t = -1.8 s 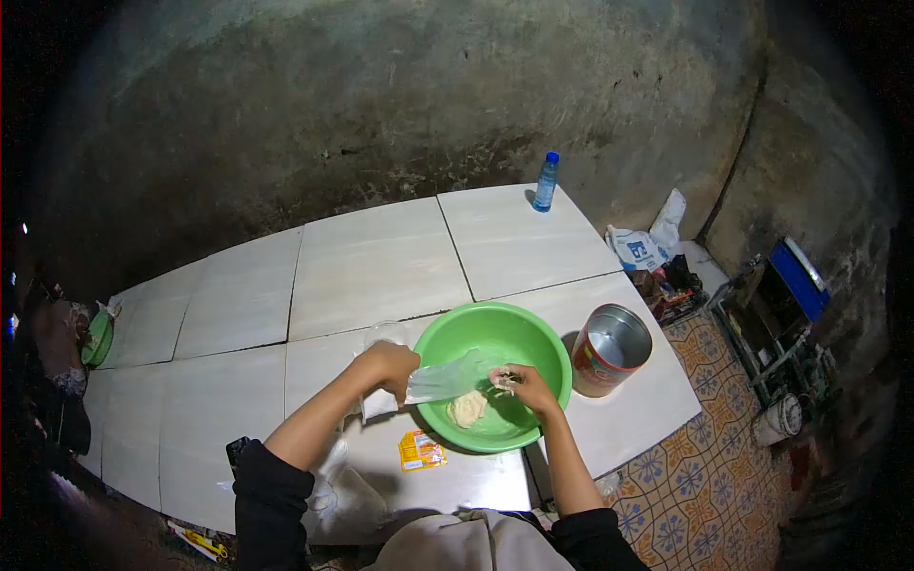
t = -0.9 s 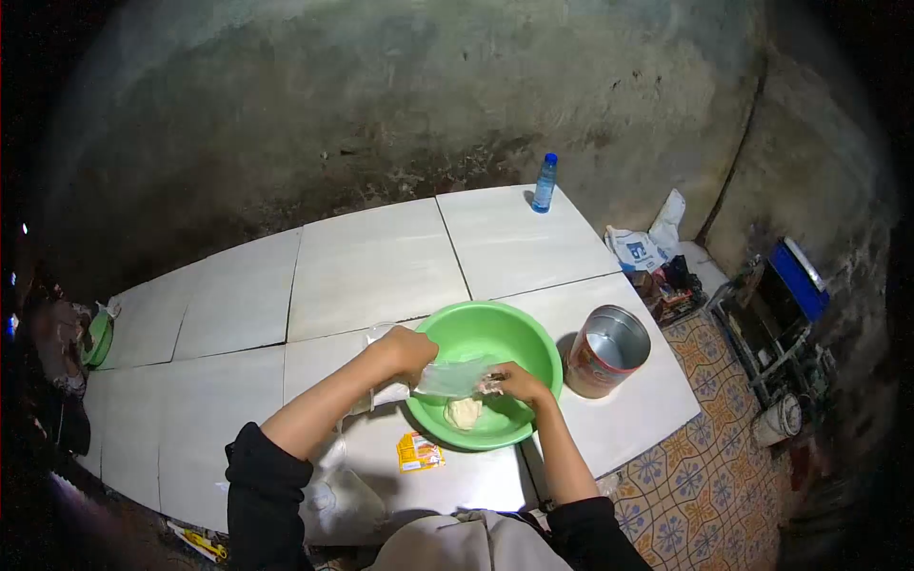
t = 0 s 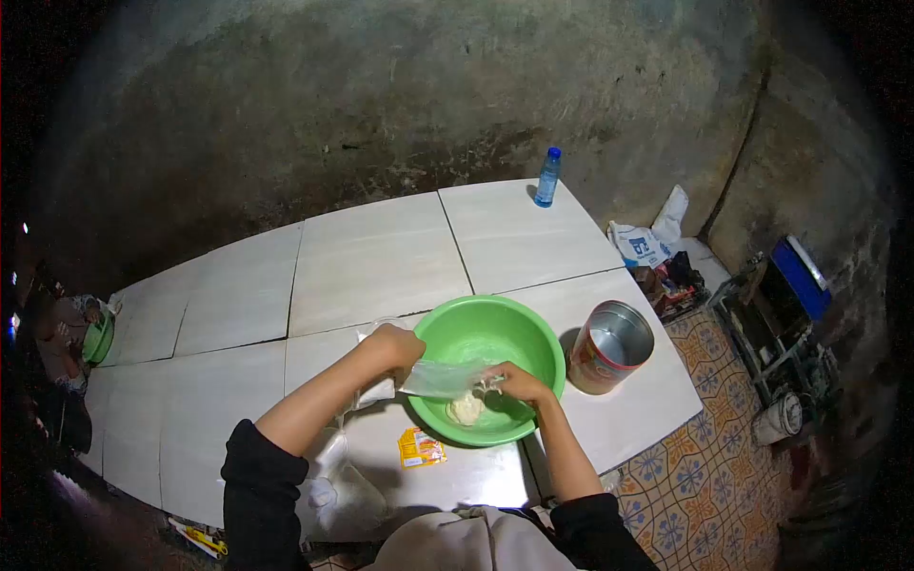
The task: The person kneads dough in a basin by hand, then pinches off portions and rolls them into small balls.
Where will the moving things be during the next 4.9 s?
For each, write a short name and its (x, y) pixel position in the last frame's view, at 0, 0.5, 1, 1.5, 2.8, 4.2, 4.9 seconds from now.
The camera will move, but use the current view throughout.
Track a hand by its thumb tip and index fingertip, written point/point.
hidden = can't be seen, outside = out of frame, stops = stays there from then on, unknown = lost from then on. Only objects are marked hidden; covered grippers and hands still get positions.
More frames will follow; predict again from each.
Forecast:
lump of dough: (466, 408) (466, 408) (466, 408) (466, 408) (485, 407) (473, 404) (472, 398)
clear plastic flour bag: (441, 378) (444, 378) (438, 383) (437, 382) (376, 357) stops
left hand: (391, 382)/(399, 359) (391, 385)/(401, 360) (386, 391)/(395, 365) (382, 392)/(393, 365) (400, 369)/(380, 366) (433, 396)/(408, 366) (436, 394)/(412, 360)
right hand: (482, 387)/(472, 379) (491, 388)/(478, 378) (490, 390)/(475, 375) (485, 396)/(470, 381) (501, 397)/(489, 382) (483, 431)/(467, 414) (480, 392)/(476, 388)

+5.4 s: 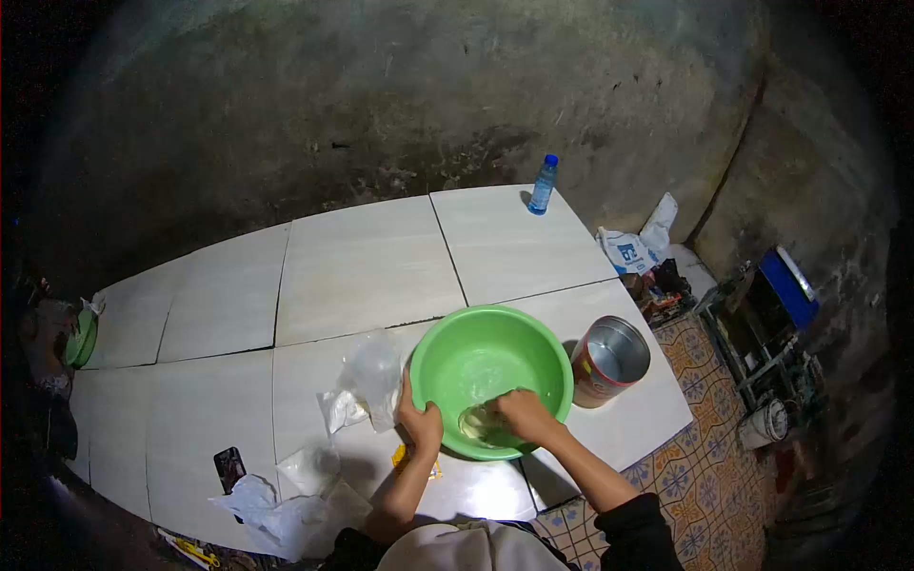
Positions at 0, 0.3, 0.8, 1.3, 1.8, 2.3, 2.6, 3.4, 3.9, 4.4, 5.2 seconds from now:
lump of dough: (478, 423) (476, 425) (487, 407) (492, 422) (497, 424) (466, 415) (487, 400) (488, 437) (453, 429) (504, 430) (471, 404)
right hand: (500, 415)/(490, 412) (486, 421)/(465, 416) (497, 409)/(486, 390) (504, 421)/(494, 403) (514, 431)/(508, 421) (468, 401)/(471, 397) (502, 373)/(500, 356) (497, 428)/(491, 424) (460, 417)/(462, 414) (524, 407)/(514, 396) (476, 392)/(473, 386)

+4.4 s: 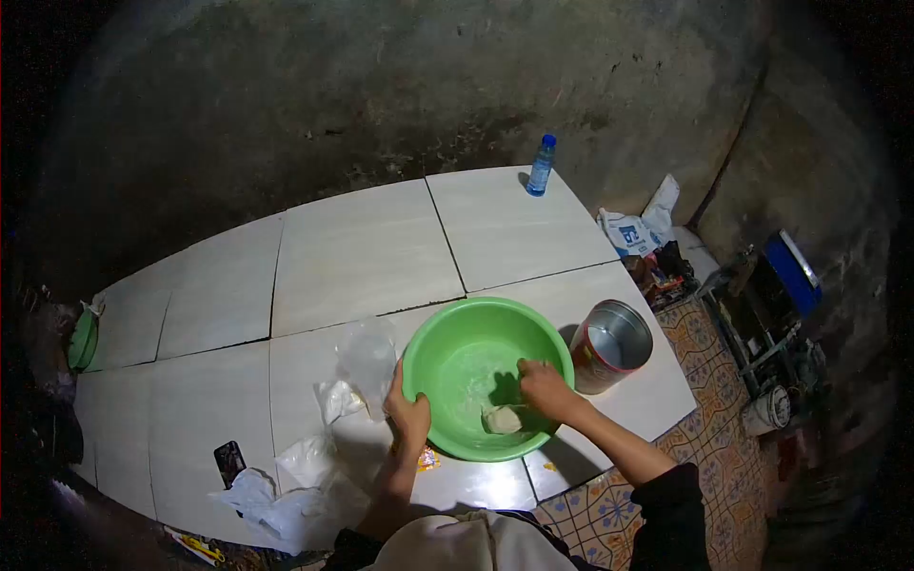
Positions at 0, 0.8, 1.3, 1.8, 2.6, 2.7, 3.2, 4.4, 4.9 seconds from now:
lump of dough: (503, 418) (469, 392) (495, 399) (475, 393) (485, 379) (482, 380) (447, 385) (467, 427) (506, 407)
right hand: (522, 395)/(512, 383) (474, 379)/(471, 373) (513, 388)/(510, 383) (470, 385)/(467, 373) (499, 376)/(485, 356) (489, 382)/(481, 372) (449, 378)/(452, 378) (487, 431)/(479, 429) (523, 390)/(517, 368)

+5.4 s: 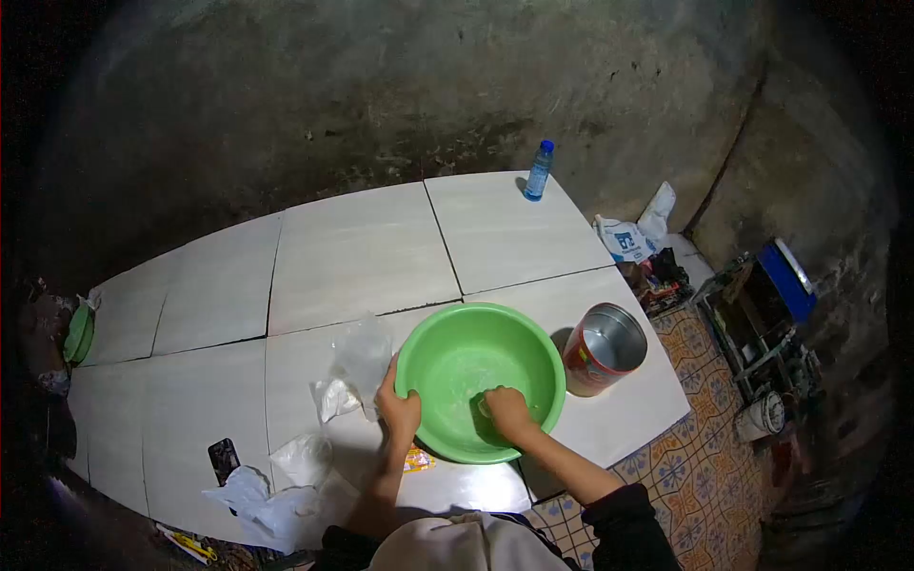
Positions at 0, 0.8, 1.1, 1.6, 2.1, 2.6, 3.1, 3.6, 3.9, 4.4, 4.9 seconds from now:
lump of dough: (487, 407) (484, 392) (468, 416) (500, 405) (480, 404) (471, 388) (460, 409) (470, 413) (461, 423) (464, 393) (483, 408)
left hand: (408, 387)/(397, 351) (418, 392)/(409, 353) (418, 392)/(410, 356) stops
right hand: (493, 404)/(492, 399) (492, 383)/(487, 351) (481, 426)/(447, 415) (514, 401)/(503, 389) (483, 391)/(481, 386) (479, 393)/(474, 364) (466, 403)/(461, 393) (498, 406)/(480, 385) (472, 433)/(465, 407) (467, 389)/(475, 373) (507, 395)/(505, 374)

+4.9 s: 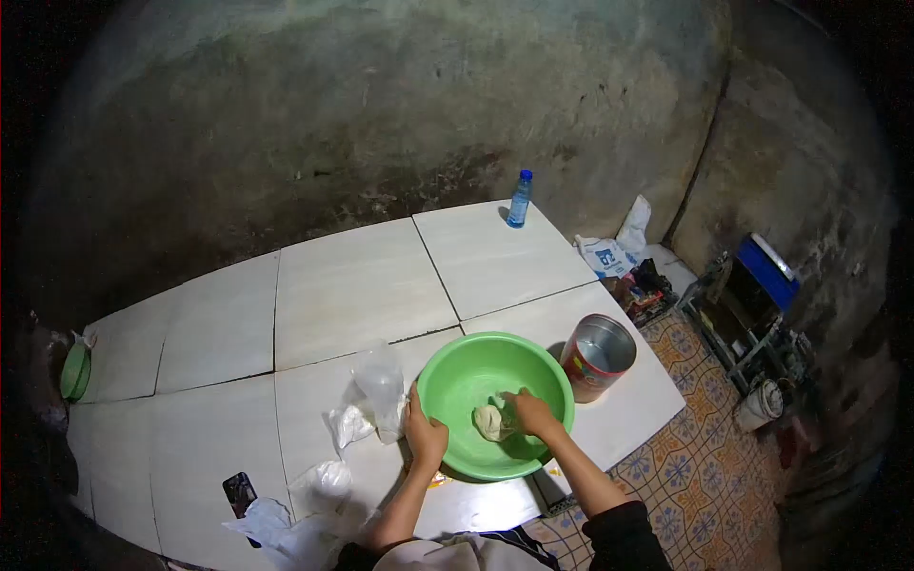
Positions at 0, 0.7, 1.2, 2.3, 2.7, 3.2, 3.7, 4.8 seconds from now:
lump of dough: (491, 421) (472, 442) (496, 433) (480, 433) (471, 424) (483, 428) (469, 418) (485, 447)
right hand: (513, 406)/(508, 387) (486, 449)/(482, 445) (516, 415)/(514, 388) (496, 435)/(491, 431) (482, 416)/(483, 411) (504, 417)/(506, 413) (480, 406)/(485, 403) (489, 443)/(488, 435)

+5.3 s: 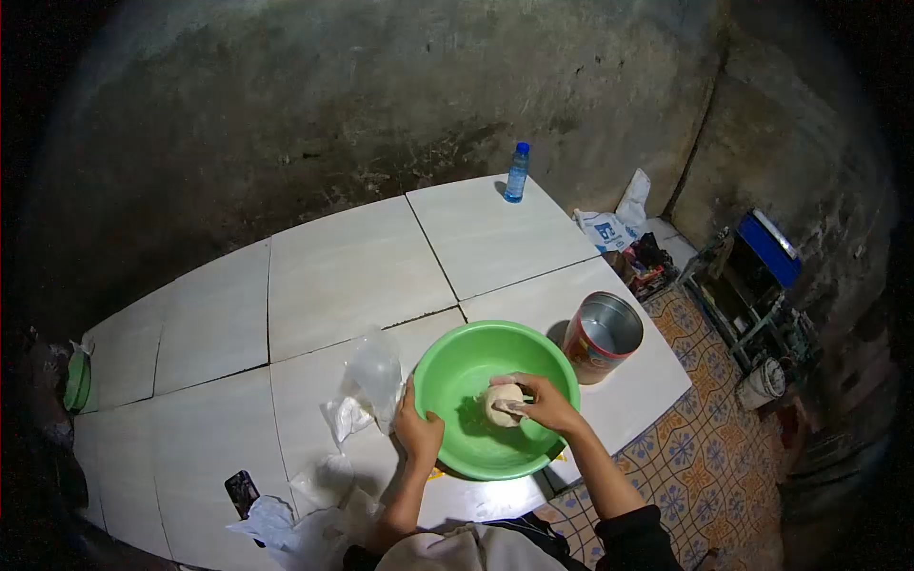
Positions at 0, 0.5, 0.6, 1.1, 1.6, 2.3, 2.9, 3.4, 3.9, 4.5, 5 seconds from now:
lump of dough: (503, 404) (486, 435) (481, 437) (480, 434) (478, 436) (498, 431) (505, 431) (507, 425) (492, 432) (497, 421) (502, 431)
left hand: (427, 410)/(411, 373) (426, 409)/(412, 374) (425, 409)/(411, 375) (426, 409)/(412, 373) (429, 402)/(413, 373) (497, 444)/(490, 426) (499, 449)/(494, 399) (515, 435)/(510, 424) (500, 423)/(499, 416) (499, 425)/(497, 417) (492, 432)/(501, 425)
right hand: (500, 405)/(493, 381) (500, 414)/(489, 399) (499, 427)/(494, 420) (503, 431)/(493, 420) (501, 433)/(493, 423) (505, 431)/(498, 422) (519, 427)/(511, 413) (531, 416)/(524, 407) (514, 424)/(502, 411) (536, 425)/(519, 397) (509, 433)/(503, 430)

